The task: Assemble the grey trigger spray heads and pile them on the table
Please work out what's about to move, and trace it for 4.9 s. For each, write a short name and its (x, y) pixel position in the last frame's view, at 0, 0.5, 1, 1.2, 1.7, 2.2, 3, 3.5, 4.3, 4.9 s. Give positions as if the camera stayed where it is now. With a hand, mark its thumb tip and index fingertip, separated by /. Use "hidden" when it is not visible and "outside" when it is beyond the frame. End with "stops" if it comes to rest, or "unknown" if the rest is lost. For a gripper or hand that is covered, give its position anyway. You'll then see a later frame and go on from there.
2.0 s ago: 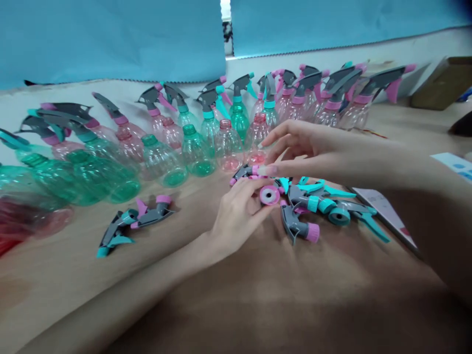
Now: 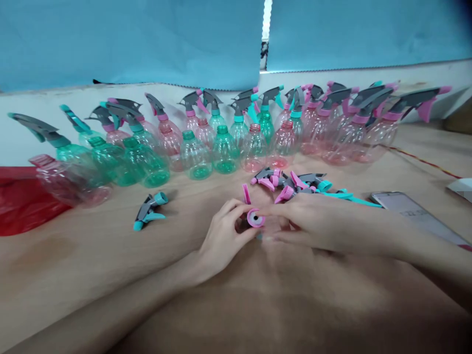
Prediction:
grey spray head with pink collar: (250, 216) (257, 211) (261, 216) (260, 217) (259, 217) (256, 213) stops
left hand: (258, 225)/(258, 216) (263, 224)/(263, 214) (259, 230)/(264, 225) (259, 229)/(262, 228) (256, 231)/(259, 234) (264, 233)/(265, 219) (265, 235)/(267, 218) (266, 233)/(267, 217) (261, 229)/(262, 222) (259, 228)/(263, 217)
right hand: (274, 236)/(274, 237) (272, 242)/(267, 232) (273, 232)/(258, 216) (271, 234)/(260, 228) (260, 237)/(254, 222) (268, 221)/(274, 227) (268, 209)/(278, 204) (272, 223)/(262, 217) (273, 223)/(257, 218) (265, 217)/(252, 206)

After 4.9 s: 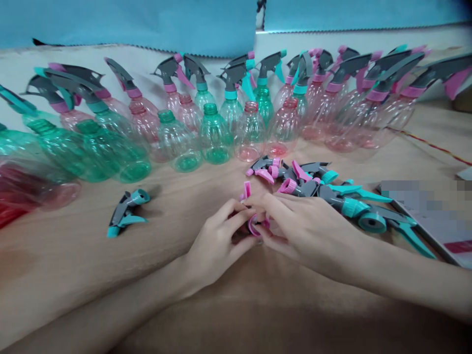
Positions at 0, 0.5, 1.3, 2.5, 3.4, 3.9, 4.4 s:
grey spray head with pink collar: (254, 222) (258, 221) (318, 186) (284, 212) (286, 217) stops
grey spray head with teal collar: (126, 211) (126, 211) (126, 211) (126, 211) (192, 220) (233, 226) (255, 210)
left hand: (258, 232)/(262, 218) (258, 231)/(262, 221) (327, 189)/(327, 174) (281, 216)/(283, 199) unknown
right hand: (265, 222)/(249, 209) (281, 229)/(253, 213) (368, 152)/(344, 123) (321, 198)/(307, 180) (231, 251)/(228, 206) (269, 231)/(255, 213) (277, 203)/(281, 199)

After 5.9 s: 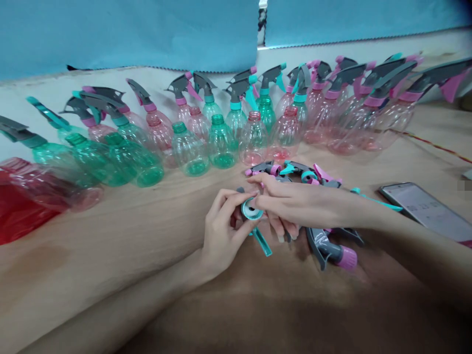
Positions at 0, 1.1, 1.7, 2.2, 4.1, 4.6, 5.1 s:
grey spray head with teal collar: (252, 211) (249, 212) (256, 215) (246, 206) (243, 207) (251, 210) (246, 206)
left hand: (259, 215)/(257, 198) (253, 213)/(251, 199) (258, 215)/(252, 213) (260, 212)/(249, 199) (256, 212)/(252, 196) (254, 215)/(256, 198) (253, 211)/(253, 192)
right hand: (251, 205)/(247, 189) (247, 210)/(242, 187) (245, 209)/(244, 186) (261, 195)/(262, 191) (262, 235)/(280, 245) unknown

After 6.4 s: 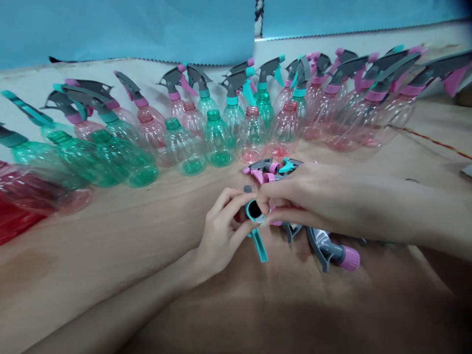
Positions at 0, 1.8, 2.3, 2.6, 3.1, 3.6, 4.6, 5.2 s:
left hand: (258, 217)/(260, 208) (259, 217)/(254, 196) (257, 216)/(247, 200) (257, 218)/(249, 202) (259, 219)/(251, 201) (260, 219)/(251, 201) (258, 220)/(258, 209) (262, 211)/(261, 184)
right hand: (272, 216)/(282, 218) (265, 210)/(256, 206) (265, 208)/(260, 207) unknown

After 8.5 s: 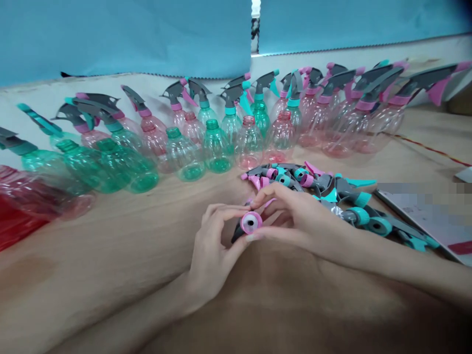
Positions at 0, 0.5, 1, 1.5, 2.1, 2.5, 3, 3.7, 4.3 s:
grey spray head with pink collar: (249, 222) (242, 229) (243, 227) (248, 231) (248, 231) (245, 230) (244, 231) (244, 234) (246, 228)
left hand: (256, 233)/(249, 219) (253, 232)/(247, 224) (247, 233)/(245, 223) (255, 239)/(254, 229) (253, 240)/(252, 229) (256, 239)/(250, 227) (254, 240)/(250, 228) (254, 245)/(254, 237) (251, 241)/(251, 226)
right hand: (254, 236)/(255, 212) (263, 264)/(260, 258) (252, 242)/(246, 235) (257, 244)/(257, 238) (259, 245)/(263, 237) (261, 228)/(248, 230) (258, 236)/(246, 233) (263, 236)/(253, 237) (277, 230)/(274, 238)

